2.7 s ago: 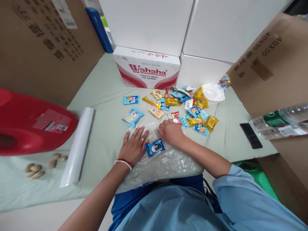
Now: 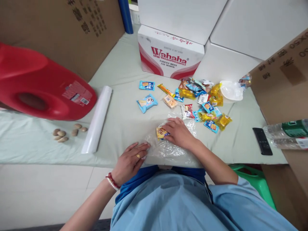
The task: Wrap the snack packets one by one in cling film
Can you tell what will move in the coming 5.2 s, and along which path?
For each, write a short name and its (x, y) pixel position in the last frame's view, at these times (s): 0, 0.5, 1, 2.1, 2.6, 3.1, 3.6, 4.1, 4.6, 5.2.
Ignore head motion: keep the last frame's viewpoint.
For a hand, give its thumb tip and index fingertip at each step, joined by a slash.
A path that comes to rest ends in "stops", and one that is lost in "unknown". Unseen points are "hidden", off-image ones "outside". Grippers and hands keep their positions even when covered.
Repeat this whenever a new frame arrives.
yellow cookie packet: (162, 133) (169, 134) (168, 133) (163, 130) (160, 130) (167, 131) (163, 131) (163, 131) (163, 131) (165, 128)
clear cling film sheet: (169, 142) (168, 139) (167, 138) (165, 137) (168, 137) (167, 137) (166, 136) (167, 132) (160, 125) (159, 123)
left hand: (144, 157)/(149, 155) (145, 156)/(148, 154) (148, 156)/(149, 155) (151, 162)/(151, 150) (153, 138)/(153, 132) (146, 157)/(150, 139) (143, 147)/(148, 140) (147, 138)/(150, 133) (141, 127)/(140, 127) (164, 134)/(168, 128)
right hand: (165, 137)/(161, 128) (171, 138)/(168, 130) (176, 141)/(173, 131) (155, 114)/(155, 113) (164, 132)/(161, 124) (170, 135)/(167, 127) (175, 161)/(172, 141) (183, 146)/(178, 146) (177, 123)/(178, 124) (164, 115)/(163, 112)

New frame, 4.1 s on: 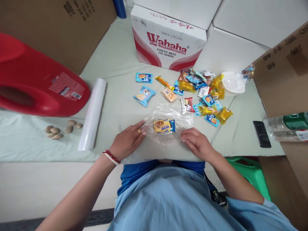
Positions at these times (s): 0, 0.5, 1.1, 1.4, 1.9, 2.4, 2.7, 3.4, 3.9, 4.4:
yellow cookie packet: (162, 126) (162, 126) (165, 122) (163, 121) (159, 127) (159, 127) (161, 123) (163, 130) (172, 129) (172, 129)
dark blue sandwich cookie packet: (172, 126) (172, 126) (170, 125) (170, 126) hidden hidden hidden (172, 125) (180, 123) (181, 127)
clear cling film sheet: (166, 127) (158, 118) (157, 117) (157, 118) (153, 126) (159, 127) (161, 123) (167, 129) (175, 129) (177, 128)
left hand: (146, 133)/(149, 128) (139, 122)/(138, 122) (163, 129)/(168, 123) (163, 130)/(168, 124) (147, 138)/(156, 133) (154, 135)/(154, 123) (151, 126)/(155, 114) (167, 125)/(165, 125) (166, 123)/(171, 124) (163, 118)/(170, 118)
right hand: (183, 141)/(178, 141) (177, 117)/(178, 119) (163, 109)/(162, 106) (164, 110)/(164, 111) (166, 133)/(157, 128) (167, 133)/(158, 127) (167, 131)/(162, 120) (173, 139)/(169, 130) (173, 139)/(165, 125) (169, 136)/(165, 128)

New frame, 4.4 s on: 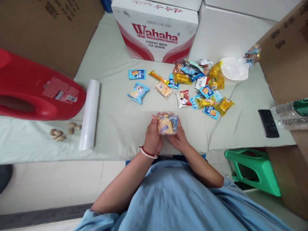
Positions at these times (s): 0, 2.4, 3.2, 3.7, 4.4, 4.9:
yellow cookie packet: (166, 124) hidden (251, 53) stops
clear cling film sheet: (167, 124) hidden (251, 53) stops
clear cling film sheet: hidden (232, 78) (235, 79) (226, 89) (176, 109) (174, 108)

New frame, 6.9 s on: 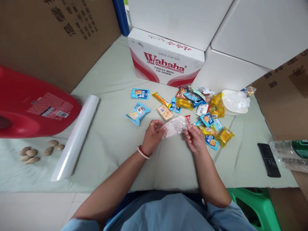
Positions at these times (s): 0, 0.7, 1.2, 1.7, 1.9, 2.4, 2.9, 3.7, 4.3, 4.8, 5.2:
clear cling film sheet: (175, 126) (180, 136) (175, 138) (176, 125) (174, 129) (172, 126) (174, 127) (173, 129) (173, 132) (177, 135) (178, 141)
left hand: (167, 127)/(162, 125) (175, 138)/(174, 141) (175, 137)/(173, 139) (162, 124)/(158, 127) (162, 123)/(166, 127) (164, 125)/(163, 131) (174, 138)/(170, 137) (170, 135)/(166, 123) (147, 116)/(152, 125) (156, 120)/(155, 118) (176, 152)/(174, 152)
right hand: (188, 127)/(189, 130) (192, 127)/(192, 130) (180, 130)/(181, 134) (189, 129)/(190, 132) (189, 130)/(189, 132) (172, 137)/(175, 130) (180, 131)/(180, 132) (181, 130)/(184, 124) (203, 138)/(204, 137) (204, 140)/(204, 139) (177, 163)/(171, 158)

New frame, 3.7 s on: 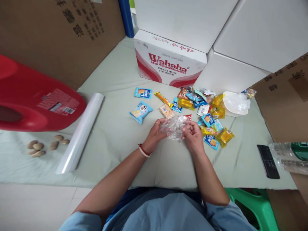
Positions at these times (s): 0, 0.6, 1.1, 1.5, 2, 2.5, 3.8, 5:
clear cling film sheet: (174, 127) (177, 128) (180, 131) (178, 134) (175, 134) (176, 143) (164, 155) (162, 156)
left hand: (172, 133)/(167, 122) (150, 113)/(154, 123) (158, 117)/(157, 116) (178, 149)/(175, 150) (184, 162)/(179, 153) (164, 158)/(162, 150) (148, 152)/(148, 148) (139, 142)/(139, 152)
right hand: (182, 128)/(185, 123) (204, 136)/(204, 136) (204, 139)/(204, 138) (178, 160)/(172, 155) (182, 157)/(178, 150) (204, 152)/(202, 152) (193, 142)/(191, 145) (196, 147)/(195, 148)

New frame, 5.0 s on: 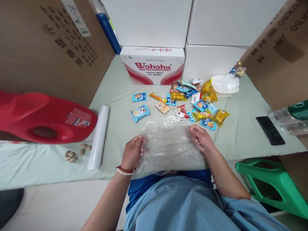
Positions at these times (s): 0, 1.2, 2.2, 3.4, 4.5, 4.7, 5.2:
clear cling film sheet: (167, 146) (157, 148) (168, 144) stops
dark blue sandwich cookie packet: hidden hidden hidden (190, 104) (162, 138) stops
brown cookie packet: (174, 88) (174, 88) (174, 88) (174, 88) (174, 88) (172, 88) (178, 77)
left hand: (142, 134)/(144, 143) (135, 157)/(133, 156) (161, 140)/(158, 129) (150, 138)/(147, 125) stops
right hand: (190, 128)/(191, 131) (171, 178)/(168, 182) (200, 150)/(191, 150) (188, 102)/(190, 104) (177, 100)/(174, 99) (175, 90)/(171, 88) (177, 83)/(175, 72)

